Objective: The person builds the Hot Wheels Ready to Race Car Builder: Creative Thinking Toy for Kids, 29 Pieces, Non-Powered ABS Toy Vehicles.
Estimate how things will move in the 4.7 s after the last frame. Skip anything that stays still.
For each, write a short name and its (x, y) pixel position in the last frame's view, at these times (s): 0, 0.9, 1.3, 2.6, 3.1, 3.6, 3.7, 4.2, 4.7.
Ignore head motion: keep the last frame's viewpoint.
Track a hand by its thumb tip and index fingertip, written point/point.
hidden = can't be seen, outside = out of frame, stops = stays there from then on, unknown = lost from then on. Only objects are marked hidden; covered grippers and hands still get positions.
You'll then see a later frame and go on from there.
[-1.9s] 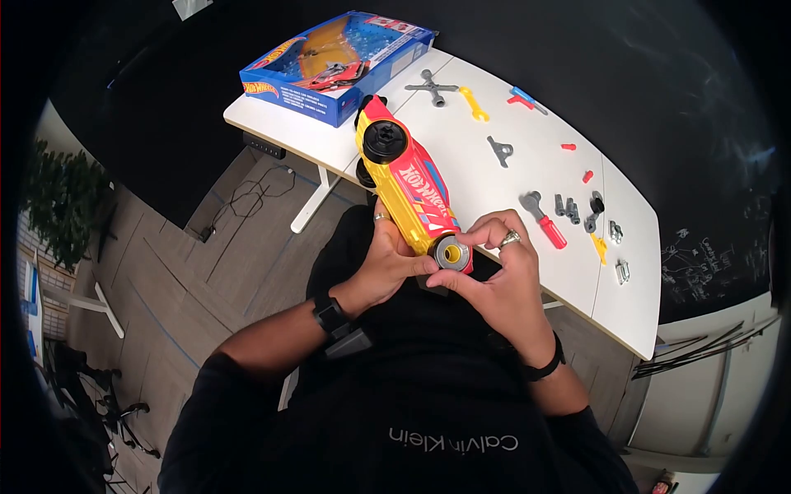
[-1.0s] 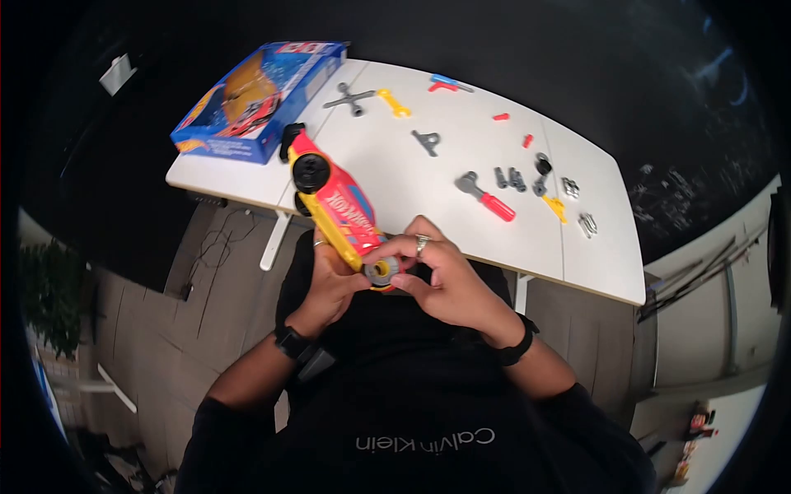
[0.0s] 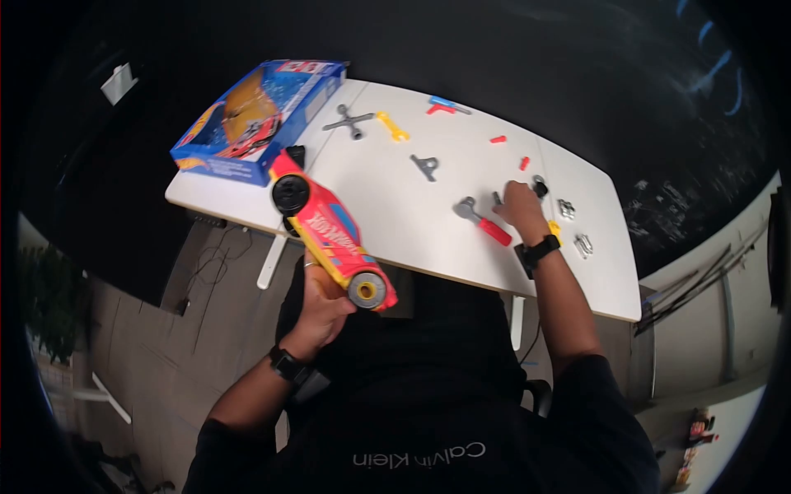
gray bolt: (494, 207) (433, 219) (362, 290) (357, 289) (366, 297) (360, 300) (358, 300) (349, 299) (358, 304)
left hand: (354, 300)/(329, 230) (360, 298)/(326, 228) (360, 298)/(326, 225) (360, 295)/(334, 232) (370, 308)/(331, 234) (357, 310)/(333, 229) (350, 314)/(336, 229) (345, 305)/(330, 227) (358, 317)/(329, 226)
right hand: (494, 205)/(508, 196) (453, 222)/(448, 204) (394, 291)/(368, 283) (388, 300)/(370, 290) (378, 301)/(368, 288) (396, 297)/(362, 297) (389, 306)/(357, 308) (369, 318)/(372, 291) (386, 311)/(357, 295)

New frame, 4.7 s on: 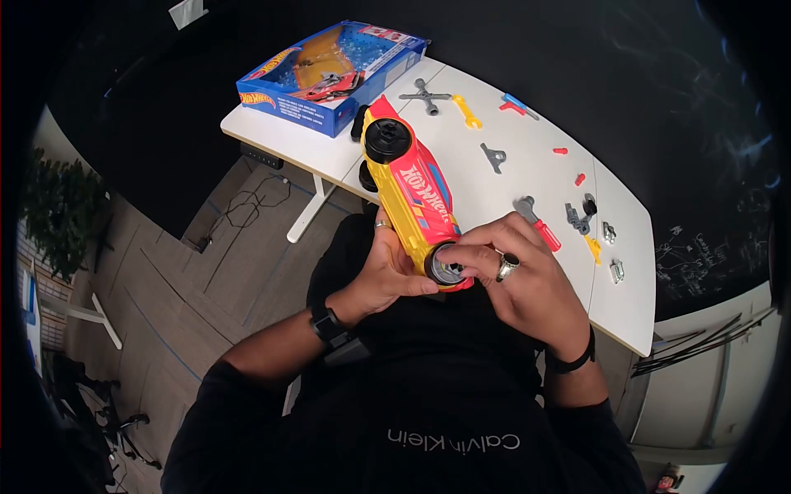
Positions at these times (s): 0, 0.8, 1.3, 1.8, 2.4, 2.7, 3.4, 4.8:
red and yellow toy car: (417, 190) (414, 194) (407, 192) (370, 205) (375, 220) (394, 219) (405, 205) (433, 196)
gray wheel disc: (447, 264) (468, 274) (463, 265) (463, 263) (457, 286) (463, 287) (461, 277) (506, 265)
gray bolt: (451, 266) (474, 275) (468, 266) (468, 262) (459, 288) (465, 289) (463, 279) hidden
left hand: (436, 281)/(413, 187) (453, 290)/(411, 187) (451, 278)/(407, 188) (437, 270)/(353, 196) (437, 282)/(376, 203) (436, 285)/(378, 205) (442, 279)/(391, 199) (436, 282)/(381, 192)
right hand: (469, 280)/(448, 258) (478, 281)/(475, 250) (471, 274)/(469, 249) (466, 268)/(471, 254) (443, 319)/(479, 235) (444, 297)/(472, 227) (446, 288)/(472, 226) (477, 260)/(486, 234)

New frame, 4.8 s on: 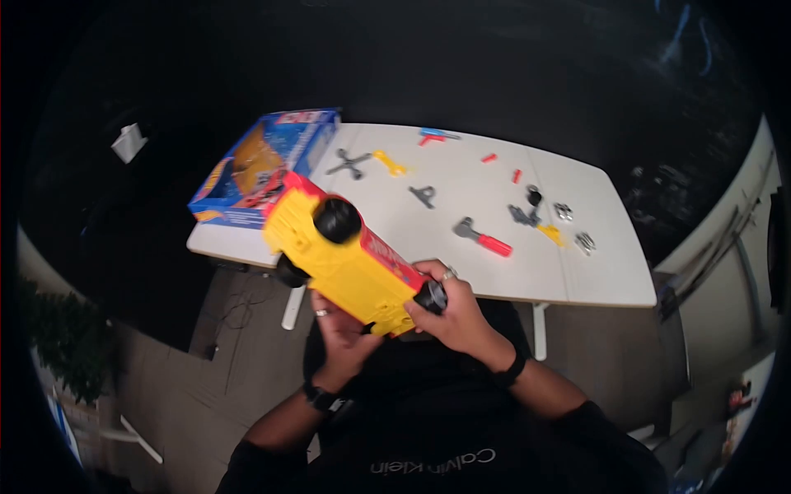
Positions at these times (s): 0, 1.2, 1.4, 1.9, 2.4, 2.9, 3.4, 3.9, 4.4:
red and yellow toy car: (352, 262) (354, 298) (350, 291) (341, 284) (344, 287) (351, 282) (346, 284) (337, 283) (324, 286)
black wheel: hidden (534, 179) (474, 187) (394, 307) (391, 321) (391, 325) (394, 316) (387, 317) (382, 314)
gray wheel disc: (531, 188) (531, 188) (531, 188) (531, 188) (531, 188) (532, 184) (398, 300) (387, 310) (382, 307)
left hand: (379, 330)/(317, 272) (375, 347)/(366, 268) (382, 330)/(362, 267) (369, 318)/(350, 266) (381, 316)/(354, 267) (376, 315)/(363, 268) (378, 306)/(354, 277) (370, 298)/(340, 276) (363, 300)/(331, 277)
right hand: (403, 302)/(410, 275) (527, 183)/(540, 174) (480, 202)/(482, 174) (406, 335)/(391, 294) (471, 210)/(470, 200) (529, 188)/(529, 179) (407, 312)/(385, 284) (391, 325)/(380, 296) (373, 322)/(377, 295)

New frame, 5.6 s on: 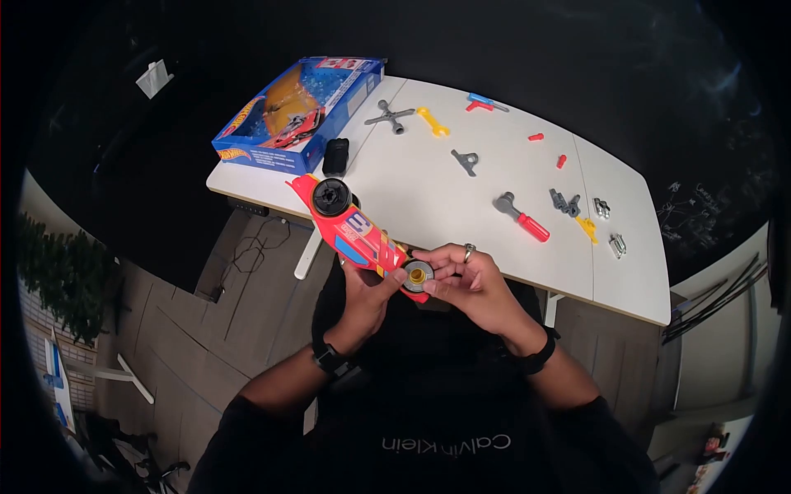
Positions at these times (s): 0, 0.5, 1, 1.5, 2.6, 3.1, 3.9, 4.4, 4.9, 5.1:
red and yellow toy car: (358, 237) (356, 237) (363, 238) (367, 238) (352, 232) (356, 234) (352, 238) (342, 237) (377, 237) (385, 231)
black wheel: (417, 277) (406, 273) (417, 279) (423, 277) (414, 262) (416, 263) (419, 266) (412, 257) (397, 312) (397, 300)
gray wheel disc: (417, 274) (408, 272) (420, 277) (423, 275) (410, 261) (411, 262) (415, 265) (411, 257) (392, 320) (393, 308)
gray bolt: (559, 200) (559, 200) (565, 200) (549, 175) (418, 261) (422, 260) (421, 265) (417, 258) (385, 325) (385, 322)
left hand: (401, 267)/(369, 230) (392, 261)/(364, 222) (402, 269)/(368, 226) (403, 270)/(372, 230) (397, 252)/(353, 230) (398, 254)/(353, 231) (402, 261)/(356, 231) (402, 259)/(333, 227) (384, 305)/(399, 216) (384, 302)/(402, 246)
right hand: (426, 280)/(415, 253) (481, 222)/(477, 208) (568, 201)/(569, 191) (550, 186)/(550, 177) (429, 269)/(430, 263) (449, 269)/(441, 253) (430, 274)/(422, 257) (422, 262)/(421, 250) (418, 317)/(413, 287) (450, 304)/(435, 288)

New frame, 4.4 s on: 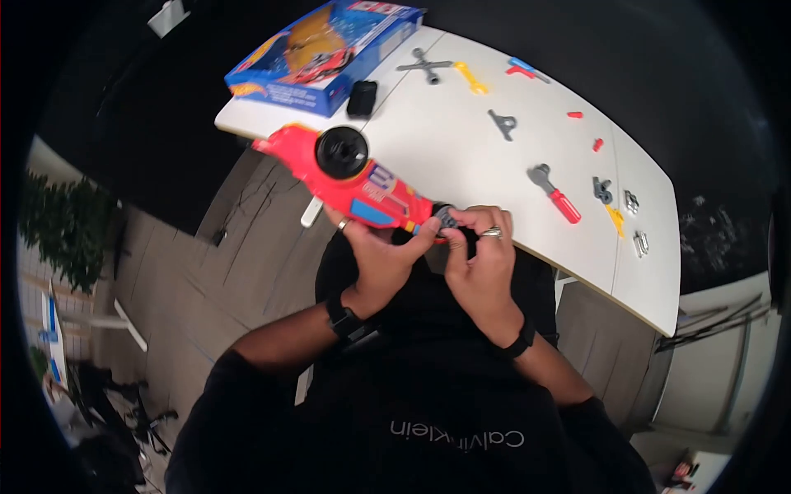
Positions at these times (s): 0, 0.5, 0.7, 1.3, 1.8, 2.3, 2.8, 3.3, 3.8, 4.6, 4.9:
red and yellow toy car: (366, 185) (412, 191) (419, 185) (444, 186) (439, 195) (437, 202) (433, 201) (439, 205) stops
black wheel: (444, 219) (425, 282) (424, 266) (429, 275) (417, 261) (410, 261) (408, 252) (400, 252) (404, 251) (412, 247) (415, 252)
gray wheel disc: (446, 219) (414, 293) (413, 276) (417, 279) (404, 263) (396, 261) (395, 251) (385, 251) (390, 250) (399, 247) (402, 251)
gray bolt: (449, 220) (436, 295) (438, 289) (445, 271) (410, 262) (395, 262) (394, 253) (398, 251) (404, 248) (402, 245) (400, 252)
yellow bumper piece: (615, 219) (615, 219) (615, 219) (616, 217) (616, 237) (439, 287) (430, 277) (429, 281) (441, 279) (448, 273) (449, 278)
gray wide-head bolt: (603, 194) (603, 194) (603, 194) (603, 194) (603, 194) (603, 194) (603, 194) (603, 194) (603, 194) (537, 241) (468, 253)
left hand: (433, 219)/(357, 173) (418, 276)/(438, 169) (411, 268)/(433, 205) (439, 225)/(468, 183) (428, 213)/(466, 195) (416, 205)/(463, 200) (410, 200)/(460, 195) (407, 198)/(457, 196) (417, 197)/(468, 193) stops
right hand: (455, 225)/(457, 212) (443, 287)/(448, 254) (480, 278)/(470, 258) (618, 220)/(627, 212) (615, 243)/(625, 234) (456, 295)/(450, 261) (457, 281)/(445, 255) (452, 299)/(453, 265) (608, 203)/(612, 187) (551, 243)/(538, 226) (480, 253)/(474, 241)

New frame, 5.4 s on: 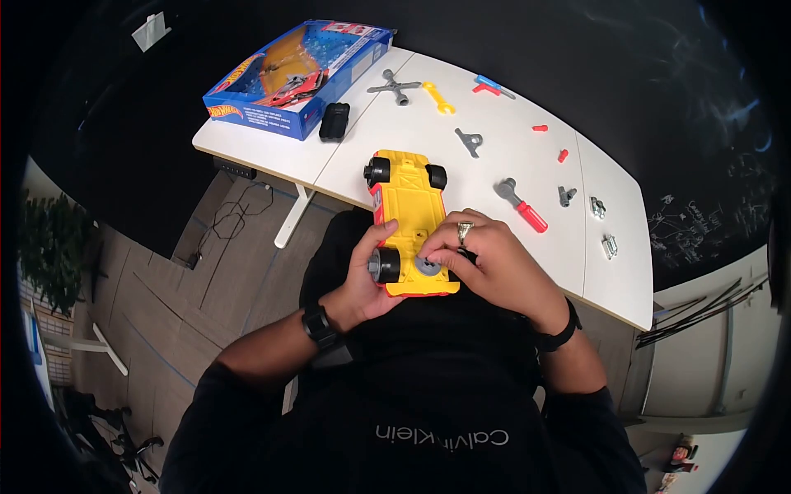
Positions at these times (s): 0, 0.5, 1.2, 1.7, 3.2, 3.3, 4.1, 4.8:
red and yellow toy car: (412, 222) (404, 217) (406, 218) (407, 218) (400, 214) (390, 211) (354, 196) (483, 249)
gray wheel disc: (376, 266) (372, 262) (374, 264) (375, 265) (369, 273) (367, 276) (374, 285) hidden
gray bolt: (372, 267) (368, 263) (369, 265) (370, 266) (366, 274) (364, 277) (372, 287) hidden
yellow bumper piece: (421, 289) (418, 284) (418, 286) (418, 287) (403, 292) (401, 293) (405, 286) hidden
gray wide-head bolt: (428, 263) (420, 258) (423, 262) (424, 265) (420, 274) (416, 269) (411, 261) hidden
right hand: (435, 257)/(430, 252) (426, 263)/(439, 254) (446, 264)/(432, 247) (446, 272)/(422, 260) (428, 279)/(417, 269) (423, 278)/(414, 268) (417, 268)/(413, 250) (512, 284)/(527, 205)

